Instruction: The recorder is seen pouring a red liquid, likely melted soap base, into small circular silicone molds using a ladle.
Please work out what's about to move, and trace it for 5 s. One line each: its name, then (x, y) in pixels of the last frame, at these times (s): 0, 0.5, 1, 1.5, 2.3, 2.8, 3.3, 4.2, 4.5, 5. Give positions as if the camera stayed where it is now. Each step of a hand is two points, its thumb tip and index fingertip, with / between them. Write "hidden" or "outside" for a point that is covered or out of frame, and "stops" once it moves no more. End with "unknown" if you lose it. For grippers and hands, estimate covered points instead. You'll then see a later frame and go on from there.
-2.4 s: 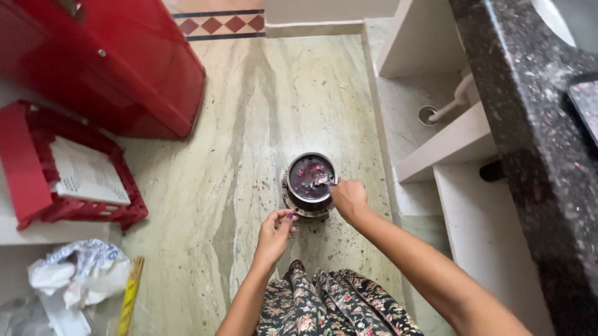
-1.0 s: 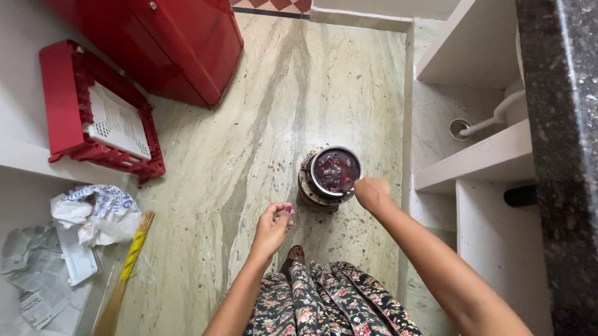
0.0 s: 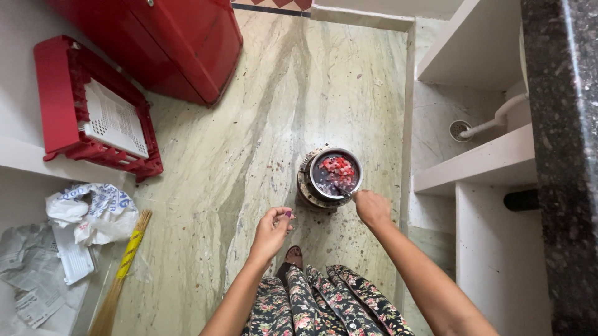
steel ladle: (349, 193) (347, 192) (344, 191) (365, 182) (362, 190) (354, 190) (350, 191) (349, 188) (354, 193) (353, 197)
right hand: (358, 199)/(355, 200) (354, 198)/(352, 198) (361, 205)/(353, 208) (381, 206)/(381, 198) (370, 204)/(367, 203) (369, 216)/(363, 214) (362, 212)/(363, 210) (357, 197)/(352, 203) (363, 199)/(357, 200) (362, 210)/(358, 216)

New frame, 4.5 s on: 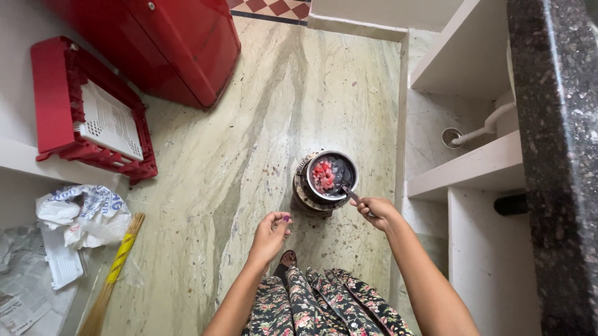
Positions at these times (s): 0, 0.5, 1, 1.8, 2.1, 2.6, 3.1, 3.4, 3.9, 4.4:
steel ladle: (351, 194) (351, 198) (346, 190) (340, 184) (343, 186) (344, 193) (338, 199) (345, 195) (352, 191) (341, 192)
right hand: (361, 201)/(355, 202) (360, 211)/(356, 217) (361, 208)/(360, 208) (355, 200)/(353, 200) (355, 200)/(354, 201) (351, 208)/(345, 210) (345, 212)/(338, 211) (350, 218)/(351, 212) (361, 220)/(364, 213) (352, 219)/(354, 213)

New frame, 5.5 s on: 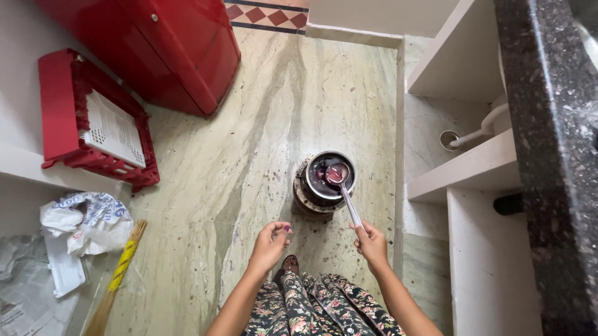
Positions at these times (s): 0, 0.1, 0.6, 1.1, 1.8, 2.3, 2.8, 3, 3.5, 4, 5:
steel ladle: (347, 198) (347, 200) (345, 197) (347, 191) (346, 198) (347, 201) (347, 203) (346, 204) (348, 207) (351, 214) (362, 229)
left hand: (286, 230)/(289, 225) (288, 228)/(291, 224) (294, 218)/(298, 214) (295, 211)/(299, 207) (293, 211)/(297, 208) (288, 208)/(292, 206) (287, 207)/(291, 205) (285, 208)/(290, 205) (285, 208)/(290, 206) (286, 210)/(291, 208) (286, 214)/(291, 211)
right hand: (357, 226)/(354, 218) (356, 228)/(354, 220) (353, 224)/(350, 220) (359, 228)/(361, 219) (352, 232)/(357, 229) (356, 228)/(364, 227) (352, 230)/(355, 234) (352, 231)/(354, 235) (352, 236)/(353, 239) (358, 243)/(359, 247) (367, 262)/(367, 265)

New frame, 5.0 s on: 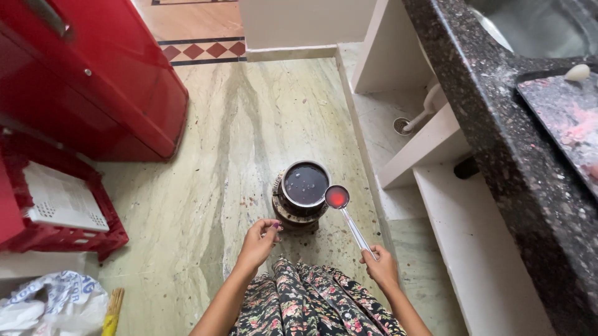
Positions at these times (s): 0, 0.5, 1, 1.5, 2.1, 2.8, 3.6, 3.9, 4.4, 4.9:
steel ladle: (349, 221) (405, 226) outside outside outside outside outside outside outside outside
left hand: (275, 227)/(279, 223) (312, 232)/(315, 230) (504, 331)/(503, 327) outside outside outside outside stops
right hand: (363, 250)/(364, 253) (419, 265)/(415, 267) outside outside outside outside outside outside outside outside

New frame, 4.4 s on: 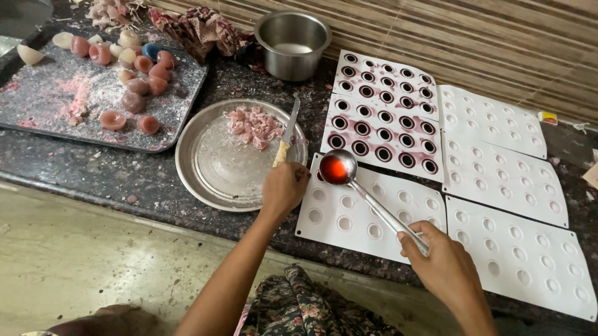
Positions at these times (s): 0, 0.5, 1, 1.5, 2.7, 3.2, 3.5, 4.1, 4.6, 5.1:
steel ladle: (372, 201) (372, 200) (382, 199) (378, 212) (372, 205) (372, 197) (369, 199) (360, 223) (380, 198) (372, 195)
left hand: (306, 175)/(305, 173) (307, 175)/(305, 173) (300, 180)/(301, 176) (302, 203)/(298, 201) (301, 205)/(298, 202) (297, 221)/(293, 219) (297, 223)/(294, 219) (299, 219)/(295, 217) (295, 176)/(297, 167) (306, 161)/(307, 160)
right hand: (402, 239)/(406, 238) (402, 241)/(407, 241) (413, 242)/(414, 246) (409, 256)/(412, 260) (412, 252)/(419, 244) (410, 235)/(415, 226) (410, 236)/(414, 228) (404, 260)/(409, 254) (418, 240)/(423, 235) (407, 233)/(412, 228)

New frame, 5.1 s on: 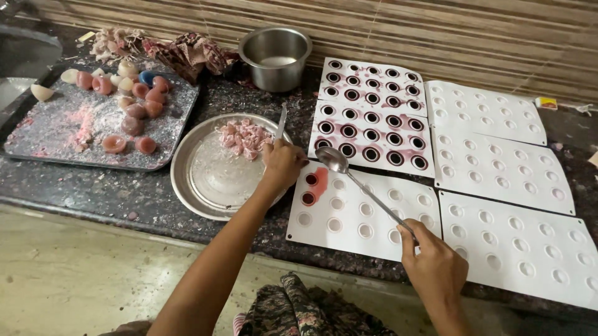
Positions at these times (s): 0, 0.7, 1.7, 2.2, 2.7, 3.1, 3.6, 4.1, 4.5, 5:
steel ladle: (366, 191) (360, 202) (364, 195) (353, 217) (354, 237) (355, 237) (232, 276) outside outside outside
left hand: (304, 161)/(305, 160) (305, 160)/(307, 157) (308, 158)/(308, 154) (307, 159)/(307, 155) (309, 159)/(309, 154) (271, 196)/(272, 187) (168, 323)/(167, 311) outside outside outside
right hand: (403, 229)/(408, 224) (394, 243)/(398, 236) (401, 234)/(404, 230) (399, 254)/(400, 244) (405, 270)/(404, 261) (399, 278)/(398, 268) (274, 310)/(277, 297) outside outside outside

